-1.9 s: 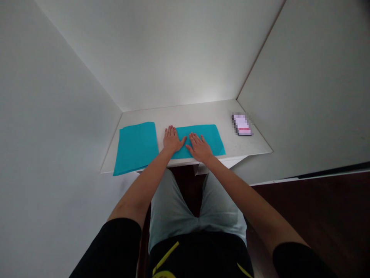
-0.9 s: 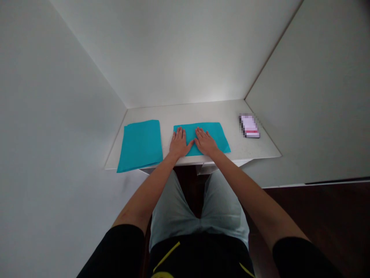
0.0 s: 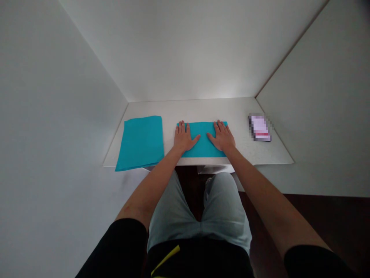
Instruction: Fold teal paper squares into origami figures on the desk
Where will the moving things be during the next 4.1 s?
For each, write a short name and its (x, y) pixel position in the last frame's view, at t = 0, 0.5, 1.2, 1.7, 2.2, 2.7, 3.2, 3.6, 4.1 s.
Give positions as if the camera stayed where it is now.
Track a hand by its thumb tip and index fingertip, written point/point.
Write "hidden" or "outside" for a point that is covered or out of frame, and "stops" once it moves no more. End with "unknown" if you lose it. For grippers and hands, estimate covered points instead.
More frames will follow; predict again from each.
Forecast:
teal paper sheet: (202, 139) (201, 139) (202, 139) (205, 146) (173, 124) (143, 140) (145, 141) (166, 146) (198, 160)
left hand: (198, 135)/(186, 123) (186, 127)/(178, 117) (203, 141)/(198, 129) (191, 166)/(197, 159) (144, 137)/(143, 134) (133, 155)/(127, 148) (135, 162)/(132, 160) (152, 166)/(150, 171) (185, 186)/(180, 188)
right hand: (208, 133)/(215, 122) (207, 133)/(214, 123) (208, 132)/(214, 123) (229, 122)/(226, 118) (270, 160)/(258, 155) (238, 193)/(232, 188) (215, 193)/(214, 191) (214, 195)/(213, 193) (219, 187)/(229, 167)

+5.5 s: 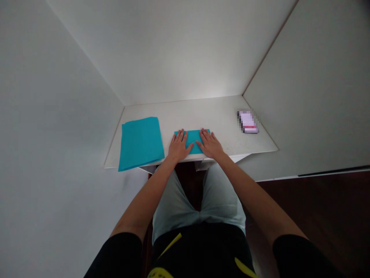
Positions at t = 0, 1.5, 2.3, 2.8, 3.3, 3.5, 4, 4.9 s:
teal paper sheet: (193, 142) (198, 144) (198, 143) stops
left hand: (192, 144)/(187, 132) (191, 144)/(192, 138) (196, 149)/(193, 138) (196, 150)/(193, 138) (197, 155)/(194, 139) (193, 160)/(195, 144) (195, 143)/(194, 137) (202, 150)/(191, 134)
right hand: (196, 142)/(198, 131) (208, 156)/(203, 148) (198, 157)/(198, 143) (201, 160)/(199, 146) (204, 146)/(202, 138) (205, 146)/(202, 137) (206, 145)/(201, 138) (203, 146)/(204, 134)

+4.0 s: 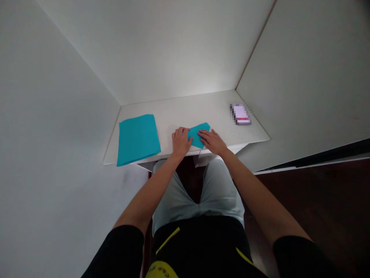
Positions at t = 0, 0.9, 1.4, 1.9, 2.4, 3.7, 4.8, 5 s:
teal paper sheet: (196, 136) (194, 135) (195, 135) (197, 142) (195, 142) (191, 140) (192, 140) (193, 143)
left hand: (191, 137)/(190, 131) (198, 144)/(187, 129) (196, 143)/(196, 139) (193, 144)/(197, 138) (191, 159)/(191, 142) (189, 155)/(185, 138) (184, 152)/(182, 139) (180, 154)/(183, 145)
right hand: (201, 139)/(197, 133) (199, 140)/(200, 129) (199, 144)/(201, 138) (202, 143)/(197, 139) (205, 146)/(203, 137) (198, 150)/(198, 137) (204, 150)/(204, 135) (207, 150)/(205, 142)

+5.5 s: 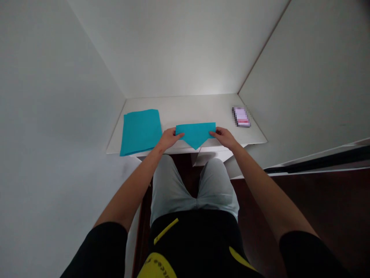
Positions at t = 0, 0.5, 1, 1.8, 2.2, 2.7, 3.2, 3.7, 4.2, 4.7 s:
teal paper sheet: (196, 134) (192, 139) (193, 141) (192, 142) (192, 139) (193, 139) (195, 142) stops
left hand: (183, 134)/(181, 134) (182, 141)/(185, 139) (182, 148)/(185, 145) (185, 145)/(186, 137) (185, 142)/(185, 134) (182, 137)/(183, 134) (181, 142)/(180, 133) (182, 141)/(184, 137) (185, 151)/(187, 141) (185, 150)/(188, 140)
right hand: (209, 132)/(210, 134) (196, 142)/(193, 134) (190, 158)/(187, 142) (189, 160)/(187, 141) (206, 147)/(201, 145) (206, 138)/(207, 133) (207, 139)/(207, 133) (208, 139)/(207, 136) (190, 150)/(189, 140) (203, 149)/(205, 136)

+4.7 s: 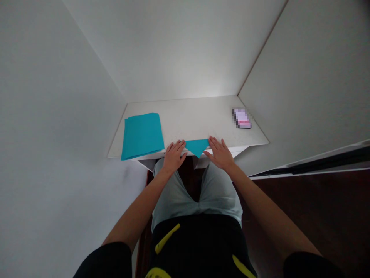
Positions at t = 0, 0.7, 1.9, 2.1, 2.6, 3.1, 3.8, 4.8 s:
teal paper sheet: (197, 147) (194, 136) stops
left hand: (186, 153)/(188, 143) (183, 140)/(180, 139) (189, 148)/(193, 141) (189, 148)/(193, 141) (189, 147)/(192, 140) (189, 147)/(193, 140) (189, 147)/(193, 140) (188, 145)/(191, 137)
right hand: (204, 152)/(206, 139) (209, 139)/(209, 133) (206, 132)/(208, 127) (205, 133)/(207, 129) (207, 133)/(204, 133) (205, 132)/(206, 125) (205, 133)/(202, 131) (204, 143)/(206, 134)

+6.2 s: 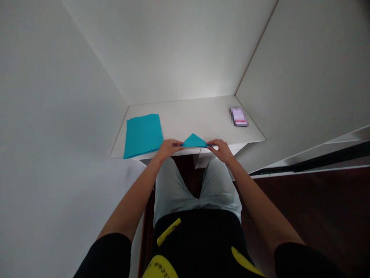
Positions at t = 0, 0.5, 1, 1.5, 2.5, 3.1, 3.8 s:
left hand: (184, 148)/(183, 144) (185, 149)/(184, 145) (189, 143)/(190, 140) (192, 146)/(194, 134) (186, 144)/(190, 133) (187, 138)/(189, 133) (190, 141)/(192, 135)
right hand: (207, 146)/(206, 144) (208, 144)/(206, 141) (202, 139)/(207, 131) (203, 140)/(203, 140) (193, 143)/(194, 144) (197, 145)/(195, 146) (195, 150)/(192, 147)

